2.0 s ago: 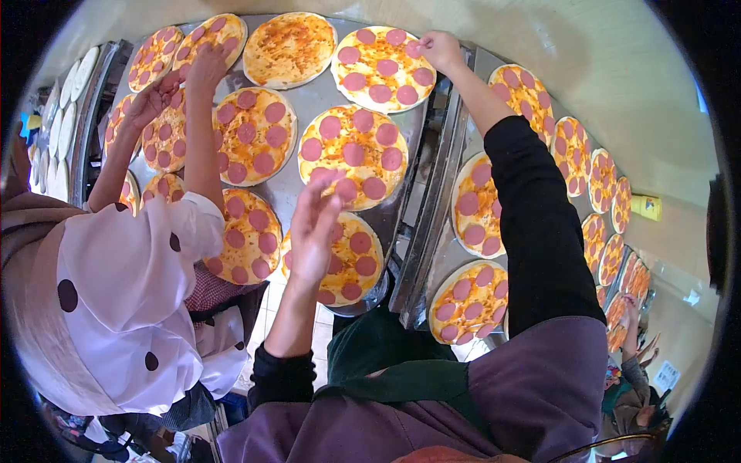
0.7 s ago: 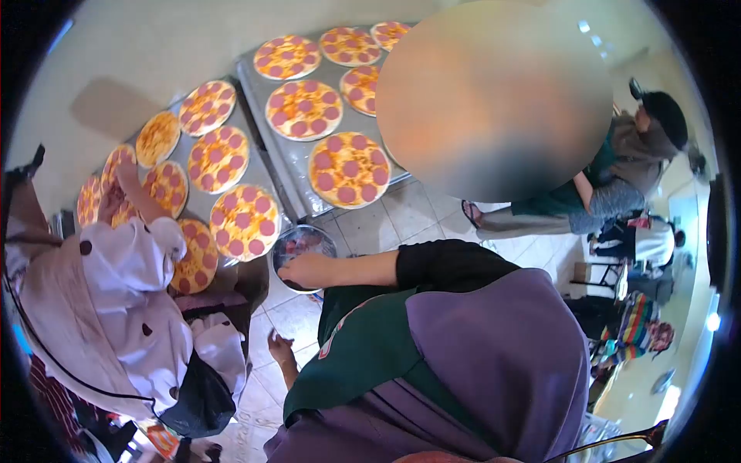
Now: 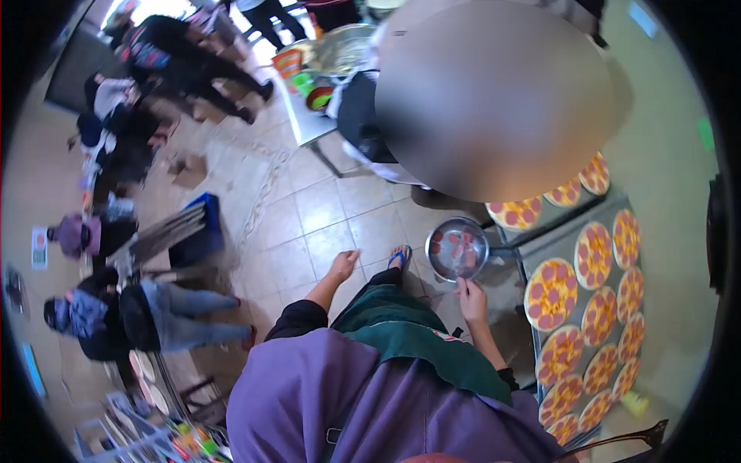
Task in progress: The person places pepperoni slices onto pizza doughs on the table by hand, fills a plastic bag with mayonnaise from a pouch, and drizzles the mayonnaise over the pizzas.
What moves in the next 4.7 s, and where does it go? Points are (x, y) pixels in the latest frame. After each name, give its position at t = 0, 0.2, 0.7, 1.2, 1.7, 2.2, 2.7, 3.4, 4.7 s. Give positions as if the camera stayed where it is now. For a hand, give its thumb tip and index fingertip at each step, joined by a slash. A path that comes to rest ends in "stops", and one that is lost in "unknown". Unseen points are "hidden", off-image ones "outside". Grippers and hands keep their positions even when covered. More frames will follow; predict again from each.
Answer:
left hand: (360, 249)/(356, 255) (289, 288)/(288, 295) (267, 228)/(266, 223) (235, 214)/(235, 219) (253, 126)/(256, 127) (288, 94)/(294, 92) (294, 98)/(302, 92) (295, 100)/(306, 96) (298, 77)/(301, 80)
right hand: (461, 281)/(460, 284) (439, 269)/(442, 268) (293, 227)/(298, 225) (269, 157)/(277, 159) (268, 106)/(272, 109) (285, 111)/(289, 113) (298, 104)/(312, 111) (314, 101)/(329, 106) (309, 88)/(307, 90)

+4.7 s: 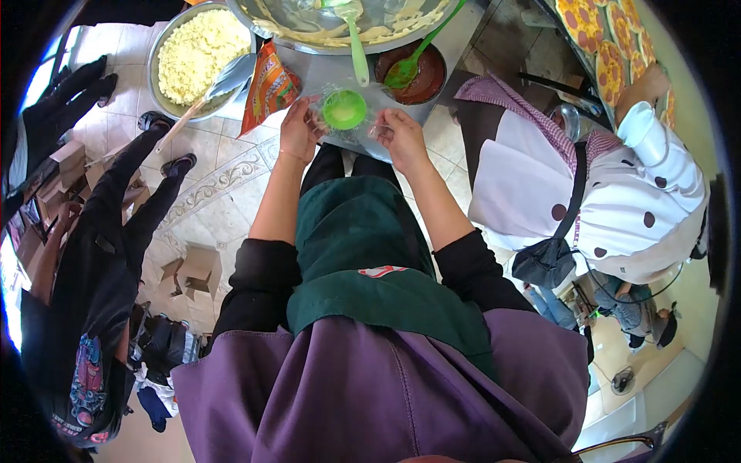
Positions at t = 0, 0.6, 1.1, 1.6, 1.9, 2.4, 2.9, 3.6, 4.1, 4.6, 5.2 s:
small green cup: (344, 110) (345, 112) (351, 124) stops
orange mayonnaise pouch: outside outside outside outside outside hidden (399, 229) (383, 220) (364, 209) (374, 194) (385, 168)
left hand: (304, 99)/(314, 98) (307, 98)/(313, 95) (283, 164)/(300, 163) (143, 9)/outside (119, 9)/outside unknown
right hand: (385, 110)/(378, 114) (369, 107)/(365, 109) (393, 136)/(389, 139) (383, 176)/(382, 171) (388, 180)/(389, 175) (399, 241)/(410, 189) (453, 281)/(404, 235) (415, 276)/(419, 236) (385, 267)/(393, 234) (386, 232)/(387, 224) (389, 196)/(396, 167)

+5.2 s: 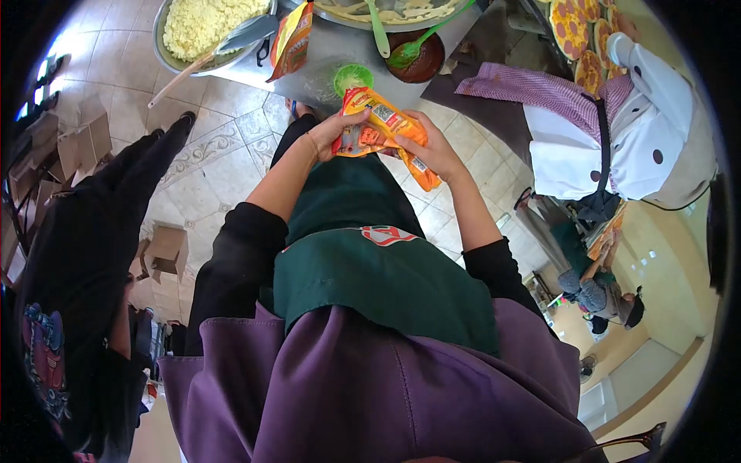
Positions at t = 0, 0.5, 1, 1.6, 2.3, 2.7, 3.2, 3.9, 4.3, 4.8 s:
orange mayonnaise pouch: (382, 130) (384, 129) (385, 124) (385, 123) (391, 116) (398, 117) (403, 116) stops
left hand: (368, 111)/(374, 120) (380, 106)/(383, 117) (379, 101)/(387, 112) (380, 104)/(390, 112) (387, 101)/(395, 108) (397, 98)/(401, 107) (403, 92)/(410, 107) (409, 96)/(413, 107) (405, 92)/(412, 104) (400, 84)/(411, 104)
right hand: (396, 138)/(400, 116) (384, 138)/(395, 109) (385, 130)/(395, 103) (386, 124)/(396, 100) (398, 115)/(403, 95) (405, 113)/(411, 95) (413, 110)/(418, 94) stops

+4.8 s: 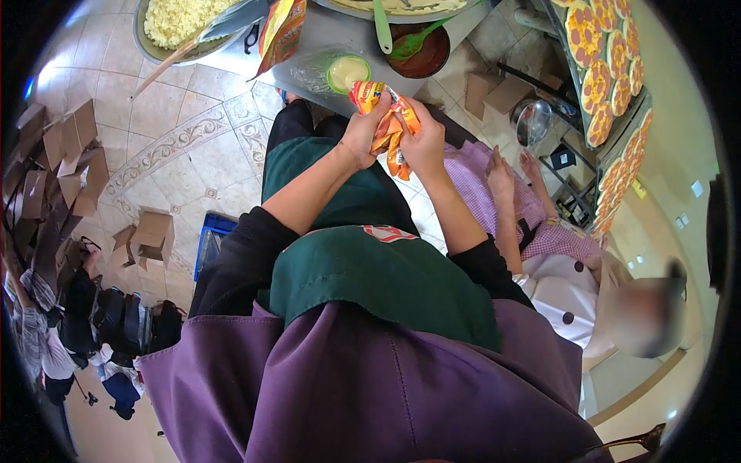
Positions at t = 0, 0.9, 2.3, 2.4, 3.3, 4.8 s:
orange mayonnaise pouch: (387, 119) (387, 118) (483, 126) (503, 107) (481, 10) (481, 10)
left hand: (384, 89)/(394, 108) (383, 92)/(393, 107) (402, 157)/(409, 113) (385, 160)/(387, 127) (276, 104)/(288, 104) (289, 114)/(279, 83)
right hand: (397, 113)/(401, 99) (400, 119)/(404, 103) (476, 147)/(473, 137) (490, 126)/(488, 118) (474, 24)/(484, 29) (391, 133)/(411, 101)

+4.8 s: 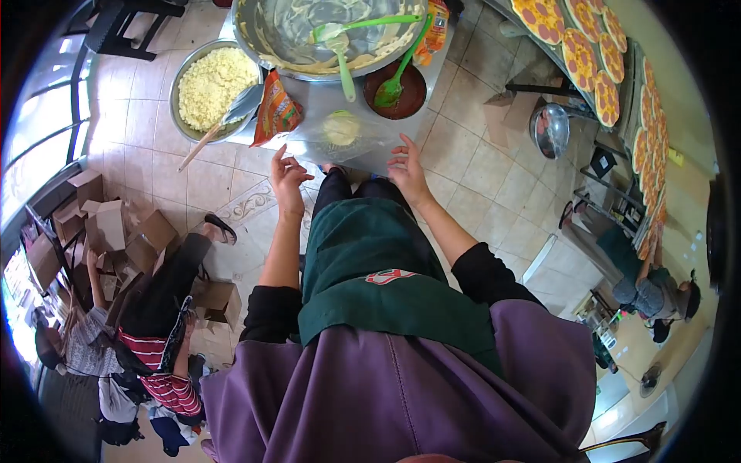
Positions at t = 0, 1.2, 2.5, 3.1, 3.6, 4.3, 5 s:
clear plastic bag: (340, 131) (340, 124) (348, 137) (341, 136) (350, 151) (385, 202) (677, 170)
left hand: (298, 170)/(287, 147) (325, 131)/(324, 119) (326, 138)/(328, 133) (335, 163)/(336, 137) (376, 172)/(382, 146) (403, 226)/(410, 194) (692, 203)/(690, 190)
right hand: (388, 170)/(400, 137) (352, 130)/(352, 130) (363, 149)/(365, 147) (361, 156)/(362, 152) (357, 184)/(356, 168) (418, 167)/(397, 166) (666, 198)/(655, 178)

